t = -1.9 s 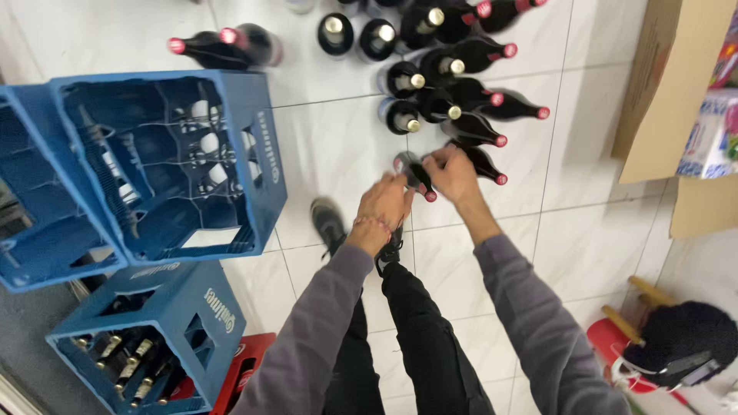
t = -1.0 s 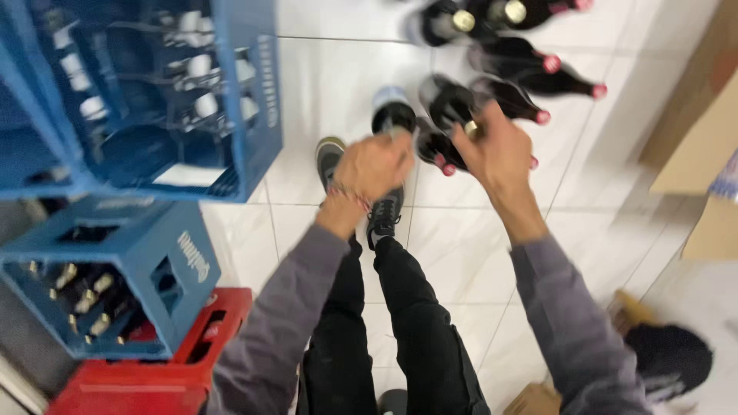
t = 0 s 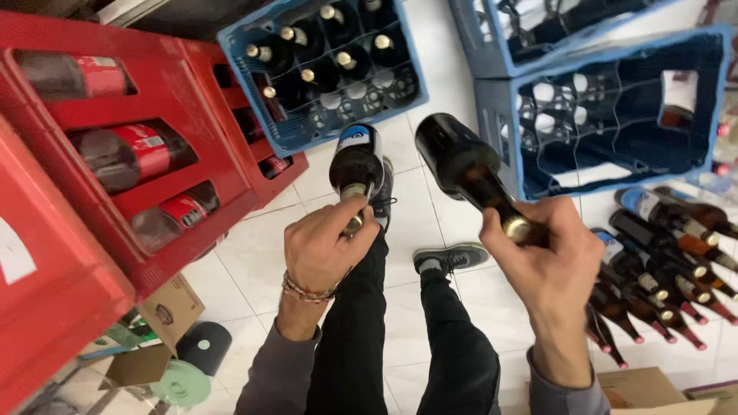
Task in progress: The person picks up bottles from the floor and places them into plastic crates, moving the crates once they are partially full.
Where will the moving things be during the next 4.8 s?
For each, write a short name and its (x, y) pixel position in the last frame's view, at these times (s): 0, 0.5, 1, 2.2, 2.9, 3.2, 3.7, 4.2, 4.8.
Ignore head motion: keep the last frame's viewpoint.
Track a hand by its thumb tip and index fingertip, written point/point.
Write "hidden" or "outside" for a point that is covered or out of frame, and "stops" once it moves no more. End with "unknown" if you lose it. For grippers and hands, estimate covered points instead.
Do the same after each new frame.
gold-capped beer bottle with blue label: (356, 169) (323, 100) (321, 82) (363, 98) (357, 103) stops
gold-capped dark beer bottle: (464, 165) (391, 75) (397, 79) (390, 91) stops
gold-capped dark beer bottle: (620, 258) (620, 258) (620, 258) (620, 258) (620, 258) (620, 258) (629, 256) (624, 279) (485, 269)
gold-capped beer bottle with blue label: (644, 294) (644, 294) (644, 294) (644, 294) (644, 294) (644, 294) (650, 288) (648, 309) (552, 279)
left hand: (361, 205)/(365, 207) (339, 133)/(339, 131) (335, 116)/(333, 116) (371, 120)/(372, 112) (393, 146)/(383, 128) (538, 261)/(515, 252) (627, 274)/(627, 272) (616, 298)/(609, 292) (478, 310)/(475, 301)
right hand: (491, 218)/(521, 220) (406, 107)/(428, 100) (397, 102)/(418, 97) (403, 121)/(407, 97) (501, 254)/(509, 243) (581, 292)/(584, 295) (637, 292)/(647, 300) (629, 317)/(630, 328) (550, 342)/(572, 347)

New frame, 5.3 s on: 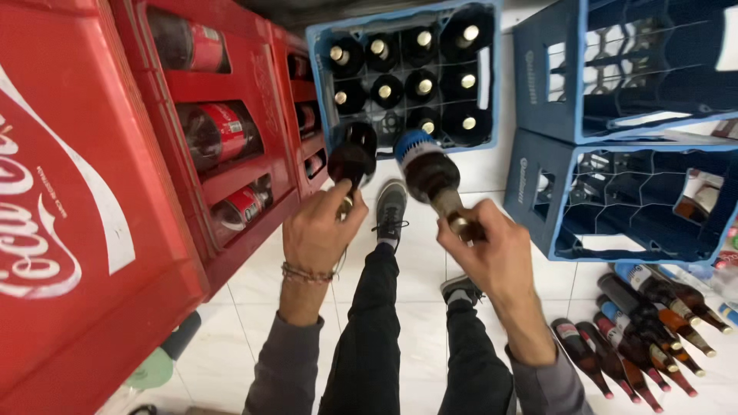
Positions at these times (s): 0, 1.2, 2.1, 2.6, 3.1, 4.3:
blue plastic Quilmes crate: (623, 202) (623, 202) (623, 202) (606, 204) (678, 261) (417, 79)
gold-capped dark beer bottle: (352, 159) (351, 131) (358, 136) (358, 136) (358, 136) hidden
gold-capped beer bottle with blue label: (429, 173) (384, 127) (395, 133) (395, 133) (395, 133) hidden
left hand: (355, 192)/(350, 186) (365, 145)/(360, 139) (454, 220)/(446, 192) (526, 230)/(517, 219) (557, 299)/(551, 280) (289, 160)/(287, 136)
right hand: (435, 225)/(460, 220) (377, 147)/(392, 138) (540, 222)/(542, 223) (679, 222)/(682, 229) outside (554, 104)/(574, 68)

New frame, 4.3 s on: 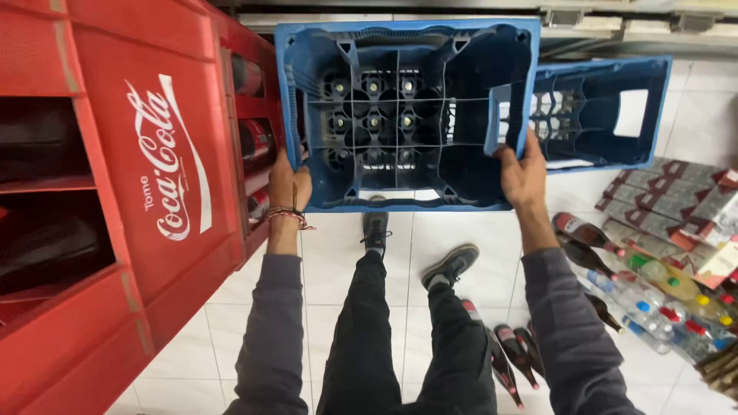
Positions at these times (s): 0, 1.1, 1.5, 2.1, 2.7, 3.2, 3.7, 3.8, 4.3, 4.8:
blue plastic Quilmes crate: (406, 115) (387, 68) stops
gold-capped dark beer bottle: hidden hidden hidden (582, 299) (582, 299) (582, 299) (582, 299) (579, 296) (572, 297) (645, 339)
gold-capped beer bottle with blue label: hidden hidden hidden (573, 318) (573, 318) (573, 318) (573, 318) (573, 317) (563, 321) (627, 356)
left hand: (301, 166)/(301, 147) outside/(590, 386) (525, 304)/(526, 290) outside/(624, 403) (553, 387)/(551, 352) (514, 328)/(505, 314) (580, 325)/(592, 300) (569, 304)/(578, 293) (561, 303)/(562, 291) (619, 351)/(619, 334)
right hand: (499, 146)/(513, 123) (576, 318)/(487, 267) outside/(544, 322) (604, 395)/(544, 359) outside/(620, 412) (554, 370)/(531, 350) (562, 320)/(567, 326) (561, 316)/(564, 322) (550, 320)/(548, 328) (599, 371)/(608, 380)

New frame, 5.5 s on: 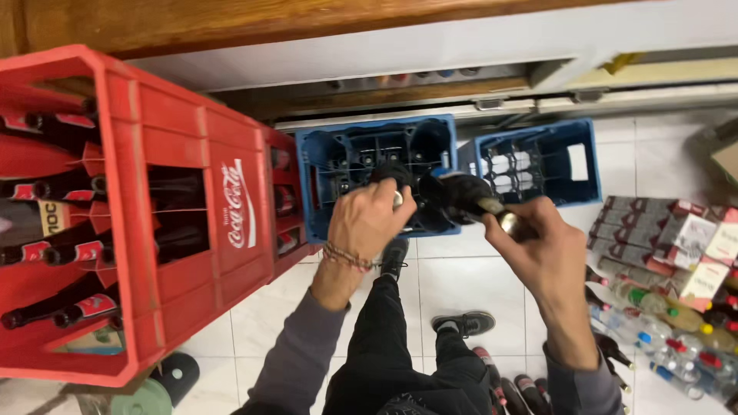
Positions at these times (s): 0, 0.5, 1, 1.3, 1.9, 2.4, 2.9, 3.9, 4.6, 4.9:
gold-capped dark beer bottle: (392, 184) (320, 153) (327, 155) (331, 159) (322, 165) stops
gold-capped beer bottle with blue label: (464, 198) (383, 147) (357, 142) (360, 153) (353, 163) stops
gold-capped dark beer bottle: (609, 371) (609, 371) (609, 371) (609, 371) (609, 371) (609, 371) (609, 371) (641, 402) (538, 298) (397, 212)
gold-capped dark beer bottle: (586, 382) (586, 382) (586, 382) (586, 382) (586, 382) (586, 382) (581, 389) outside (646, 355) (489, 244)
left hand: (408, 192)/(391, 202) (328, 155)/(318, 166) (338, 161)/(328, 170) (344, 163)/(336, 165) (354, 191)/(334, 172) (498, 349)/(494, 337) (584, 392)/(607, 381) (618, 397)/(623, 389) (536, 300)/(529, 303) (403, 209)/(392, 221)
right hand: (485, 221)/(511, 213) (390, 155)/(406, 147) (355, 153)/(371, 143) (359, 174)/(371, 160) (362, 189)/(371, 168) (564, 369)/(558, 368) (568, 383)/(569, 387) outside (657, 377)/(677, 382) (523, 258)/(546, 257)

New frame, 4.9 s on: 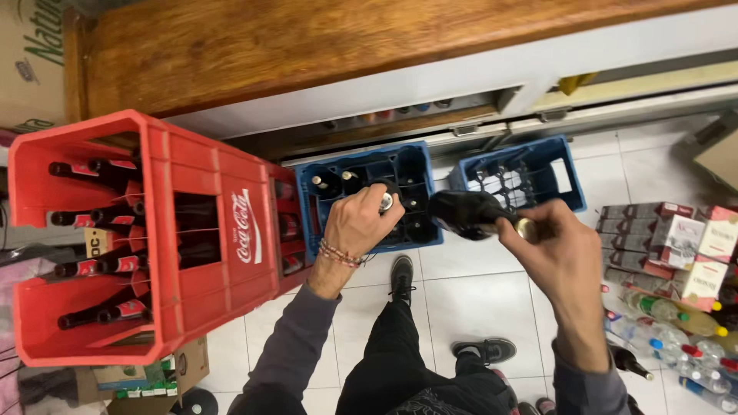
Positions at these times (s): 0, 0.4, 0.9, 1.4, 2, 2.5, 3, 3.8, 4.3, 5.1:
gold-capped dark beer bottle: (384, 196) (362, 169) (378, 168) (384, 178) stops
gold-capped dark beer bottle: (467, 214) (406, 164) (406, 159) (416, 171) (409, 171) stops
open brown beer bottle with blue label: hidden hidden hidden hidden hidden outside outside outside (456, 94) (292, 212)
open brown beer bottle with white label: hidden hidden hidden hidden hidden outside outside outside (644, 22) (335, 205)
left hand: (390, 194)/(380, 204) (370, 169)/(361, 168) (389, 176)/(380, 174) (391, 190)/(386, 184) (380, 213)/(375, 194) (373, 265)/(374, 257) (503, 121)/(505, 110) outside (471, 75)/(445, 48) (293, 217)/(281, 205)
right hand: (501, 226)/(523, 224) (417, 167)/(435, 160) (412, 167)/(430, 161) (409, 184)/(420, 177) (412, 203)/(428, 181) (442, 261)/(458, 238) (644, 97)/(667, 65) outside outside (341, 214)/(334, 200)

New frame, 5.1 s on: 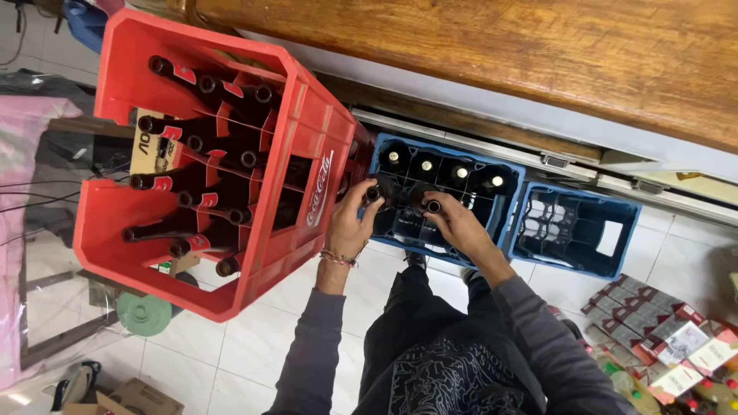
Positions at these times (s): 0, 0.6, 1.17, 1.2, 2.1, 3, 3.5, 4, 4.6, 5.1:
open brown beer bottle with blue label: hidden hidden hidden hidden outside (589, 111) (464, 223) (455, 219) (433, 217) hidden
open brown beer bottle with blue label: outside outside outside outside outside outside (522, 231) (490, 224) (462, 225) hidden
left hand: (382, 201)/(377, 184) (393, 207)/(391, 193) (388, 204)/(388, 196) (389, 203)/(389, 195) outside (688, 96)/(664, 40) (500, 244)/(493, 218) (463, 235)/(462, 220) (438, 231)/(441, 219) (446, 231)/(437, 203)
right hand: (426, 214)/(426, 197) (411, 215)/(411, 201) (407, 221)/(412, 199) (407, 222)/(414, 196) outside outside (556, 236)/(575, 216) (495, 233)/(503, 215) (461, 238)/(464, 226) (466, 239)/(470, 222)

